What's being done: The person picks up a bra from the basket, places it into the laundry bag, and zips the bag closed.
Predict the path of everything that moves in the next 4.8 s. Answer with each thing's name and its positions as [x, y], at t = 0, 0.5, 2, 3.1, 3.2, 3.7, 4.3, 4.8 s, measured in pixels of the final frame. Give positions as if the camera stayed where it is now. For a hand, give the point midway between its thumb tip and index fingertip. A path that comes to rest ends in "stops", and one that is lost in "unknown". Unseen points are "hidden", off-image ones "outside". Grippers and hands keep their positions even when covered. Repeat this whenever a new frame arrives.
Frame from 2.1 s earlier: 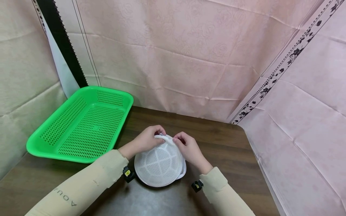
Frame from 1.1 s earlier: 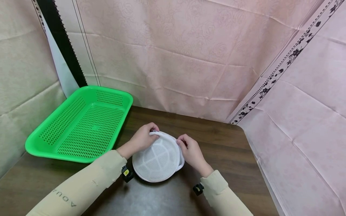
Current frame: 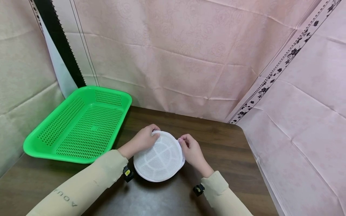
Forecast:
left hand: [159, 133] [168, 145] [167, 147] [166, 148] [165, 147] [164, 144] [166, 139] [163, 137]
right hand: [178, 141] [178, 144] [173, 145] [172, 146] [173, 146] [173, 146] [176, 141] [177, 141]

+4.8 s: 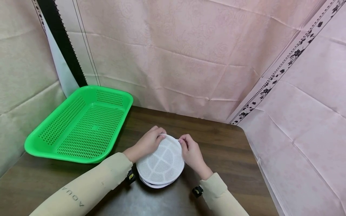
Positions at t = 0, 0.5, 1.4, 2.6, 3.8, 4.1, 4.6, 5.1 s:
left hand: [164, 137] [162, 138] [167, 144] [165, 145] [165, 145] [163, 144] [168, 144] [168, 146]
right hand: [178, 141] [175, 143] [174, 145] [174, 147] [175, 149] [176, 149] stops

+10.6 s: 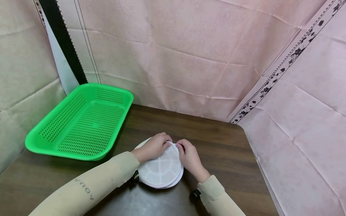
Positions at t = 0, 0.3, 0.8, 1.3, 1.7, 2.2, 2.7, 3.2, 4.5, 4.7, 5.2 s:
white round mesh laundry bag: [159, 164] [164, 157] [166, 151] [165, 150] [165, 150] [163, 153] stops
left hand: [170, 144] [172, 136] [176, 140] [174, 143] [175, 143] [173, 143] [170, 141] [169, 141] [176, 142] stops
right hand: [176, 145] [180, 137] [183, 134] [180, 139] [179, 140] [177, 143] stops

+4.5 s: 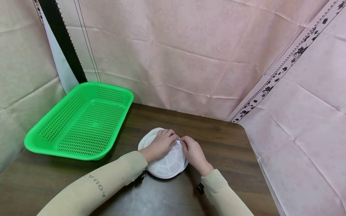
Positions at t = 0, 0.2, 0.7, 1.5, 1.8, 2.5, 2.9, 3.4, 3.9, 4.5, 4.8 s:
left hand: [176, 141] [176, 142] [175, 141] [174, 140] [168, 134] [172, 133] [177, 138] [175, 141] [174, 141] [171, 138] [170, 137]

